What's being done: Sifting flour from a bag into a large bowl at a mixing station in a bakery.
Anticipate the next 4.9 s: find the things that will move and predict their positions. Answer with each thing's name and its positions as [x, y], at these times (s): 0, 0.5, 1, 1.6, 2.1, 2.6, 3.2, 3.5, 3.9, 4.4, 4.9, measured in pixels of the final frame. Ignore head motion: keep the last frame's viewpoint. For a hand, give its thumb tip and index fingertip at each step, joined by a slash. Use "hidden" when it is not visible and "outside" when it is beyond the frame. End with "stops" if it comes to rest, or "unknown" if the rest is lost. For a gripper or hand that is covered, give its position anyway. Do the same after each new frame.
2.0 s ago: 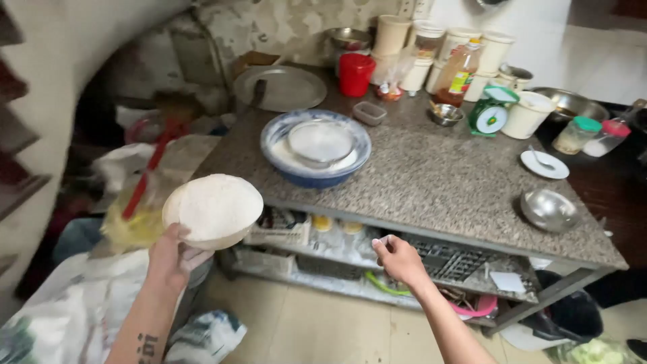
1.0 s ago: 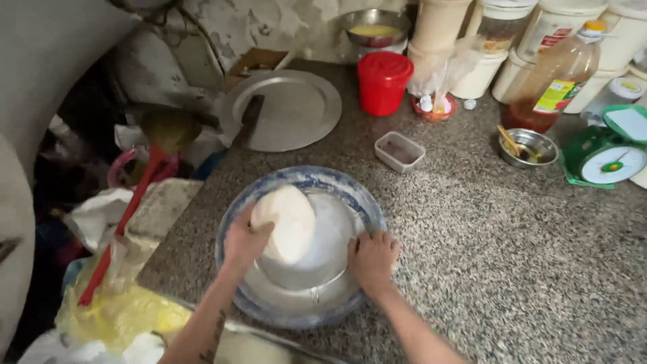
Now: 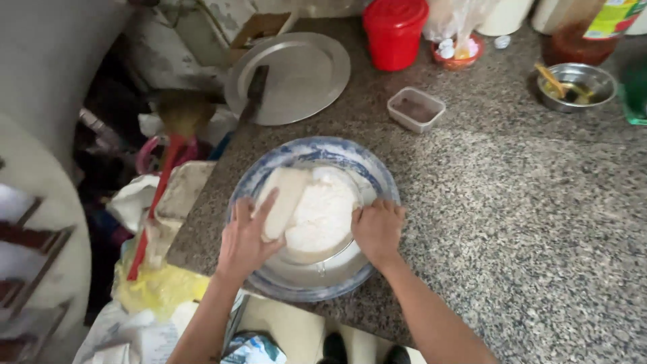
small cream plastic bowl: [282, 201] [277, 190] [281, 204] [278, 198] [245, 189] [120, 192] [170, 208] stops
round metal sieve: [317, 214] [316, 214] [316, 215] [316, 216] [314, 215] [329, 218] [339, 221] [327, 217] [317, 215] [303, 206] [300, 187]
left hand: [287, 236]/[276, 192] [283, 226]/[274, 182] [278, 240]/[281, 191] [283, 233]/[276, 190] [248, 219]/[221, 177] [102, 206]/[102, 208] [168, 223]/[171, 226] [176, 229]/[158, 215] [246, 194]/[246, 195] [257, 197]/[256, 207] [262, 173]/[255, 181]
right hand: [359, 208]/[366, 224] [358, 205]/[364, 226] [353, 208]/[361, 225] [356, 204]/[363, 223] [361, 210]/[369, 219] [372, 210]/[385, 215] [382, 208]/[399, 223] [371, 205]/[385, 219] [365, 205]/[377, 212] [343, 195]/[359, 208] [341, 180]/[346, 184]

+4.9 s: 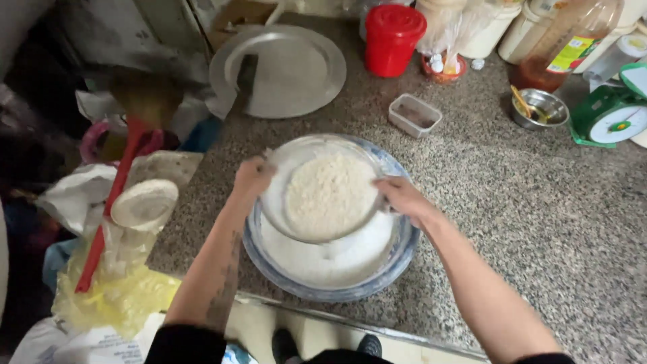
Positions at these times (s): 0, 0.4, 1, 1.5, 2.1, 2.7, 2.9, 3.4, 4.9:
round metal sieve: [321, 188] [335, 193] [321, 203] [333, 202] [325, 195] [340, 198] [340, 199] [344, 195] [320, 194]
left hand: [278, 172]/[268, 180] [286, 155]/[278, 171] [287, 161]/[276, 174] [286, 156]/[280, 177] [293, 156]/[285, 184] [298, 160]/[283, 176] [295, 161]/[286, 179] [300, 155]/[285, 172] [292, 143]/[276, 164]
right hand: [374, 182]/[371, 187] [380, 185]/[377, 199] [376, 197]/[379, 205] [367, 192]/[377, 197] [375, 191]/[379, 203] [372, 191]/[378, 202] [372, 193]/[379, 202] [381, 188]/[394, 196] [373, 186]/[384, 197]

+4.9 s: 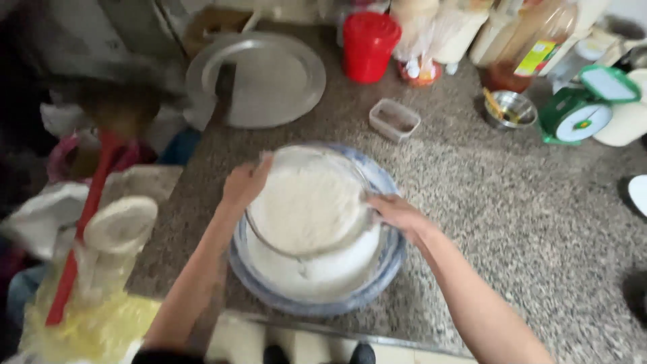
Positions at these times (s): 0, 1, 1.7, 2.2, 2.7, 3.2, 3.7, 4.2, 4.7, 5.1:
round metal sieve: [307, 200] [328, 201] [333, 201] [323, 206] [309, 201] [312, 207] [322, 207] [329, 202] [331, 199] [323, 210]
left hand: [277, 150]/[261, 172] [276, 162]/[276, 189] [293, 168]/[279, 184] [290, 163]/[275, 181] [274, 164]/[264, 184] [278, 160]/[265, 176] [279, 167]/[267, 191] [280, 166]/[265, 197] [283, 167]/[275, 194] [283, 165]/[269, 194]
right hand: [361, 190]/[372, 199] [358, 195]/[365, 213] [371, 192]/[380, 204] [367, 191]/[370, 206] [350, 191]/[364, 207] [359, 198]/[364, 215] [352, 196]/[369, 205] stops

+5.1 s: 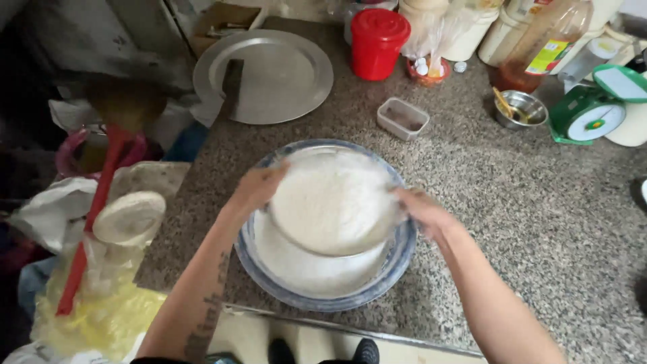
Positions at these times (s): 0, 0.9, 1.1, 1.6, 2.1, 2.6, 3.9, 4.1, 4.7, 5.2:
round metal sieve: [333, 201] [323, 187] [330, 189] [321, 186] [321, 188] [326, 199] [334, 190] [345, 192] [323, 192] [324, 193]
left hand: [294, 155]/[278, 184] [289, 153]/[279, 174] [292, 156]/[282, 182] [285, 154]/[279, 179] [288, 150]/[276, 169] [289, 153]/[274, 173] [294, 151]/[286, 176] [294, 155]/[279, 193] [288, 150]/[268, 172] [286, 153]/[268, 169]
right hand: [367, 177]/[382, 195] [372, 183]/[379, 194] [382, 179]/[388, 193] [369, 182]/[374, 193] [375, 181]/[381, 198] [375, 185]/[380, 202] [374, 176]/[381, 194] [376, 176]/[380, 195] [370, 183]/[378, 196] [378, 182]/[383, 198]

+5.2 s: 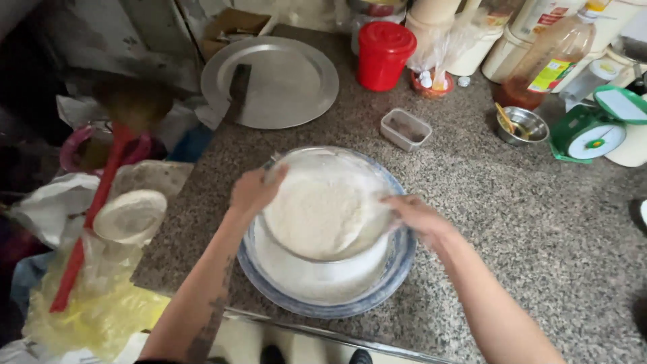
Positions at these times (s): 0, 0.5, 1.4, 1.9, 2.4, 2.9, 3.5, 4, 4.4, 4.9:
round metal sieve: [326, 203] [337, 201] [323, 192] [328, 194] [320, 195] [319, 192] [342, 193] [348, 195] [326, 203] [327, 203]
left hand: [290, 163]/[271, 177] [292, 162]/[272, 177] [285, 162]/[275, 179] [291, 170]/[282, 191] [287, 167]/[277, 192] [287, 166]/[275, 180] [290, 170]/[278, 194] [295, 169]/[276, 194] [281, 178]/[271, 193] [274, 202]/[269, 218]
right hand: [379, 195]/[384, 211] [372, 192]/[376, 208] [364, 189]/[375, 204] [383, 189]/[391, 199] [369, 196]/[378, 206] [375, 192]/[381, 204] [383, 184]/[384, 201] [385, 184]/[388, 194] [375, 195]/[377, 208] [366, 226]/[385, 215]

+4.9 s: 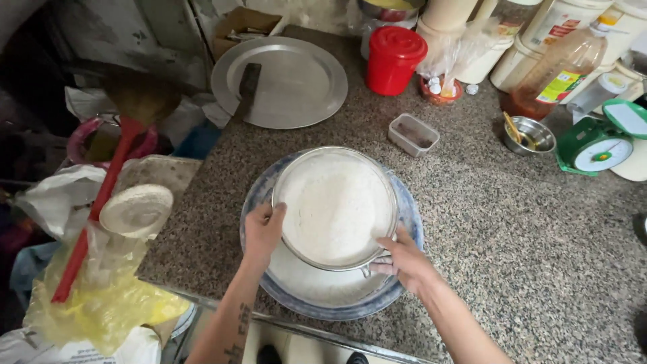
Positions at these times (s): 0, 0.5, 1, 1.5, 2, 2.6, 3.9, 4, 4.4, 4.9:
round metal sieve: [335, 208] [364, 194] [351, 209] [347, 207] [347, 207] [342, 197] [352, 199] [329, 194] [345, 203] [343, 199]
left hand: [281, 206]/[276, 221] [272, 176]/[268, 178] [293, 191]/[291, 192] [292, 184]/[285, 185] [296, 177]/[289, 182] [302, 168]/[280, 166] [302, 161]/[288, 170] [295, 158]/[276, 162] [302, 171]/[284, 175] [303, 168]/[289, 176]
right hand: [375, 233]/[392, 222] [391, 231]/[409, 215] [398, 213]/[404, 209] [393, 199]/[396, 211] [389, 197]/[389, 207] [388, 193]/[389, 205] [400, 188]/[397, 199] [391, 193]/[389, 205] [391, 190]/[396, 201] [388, 188]/[392, 203]

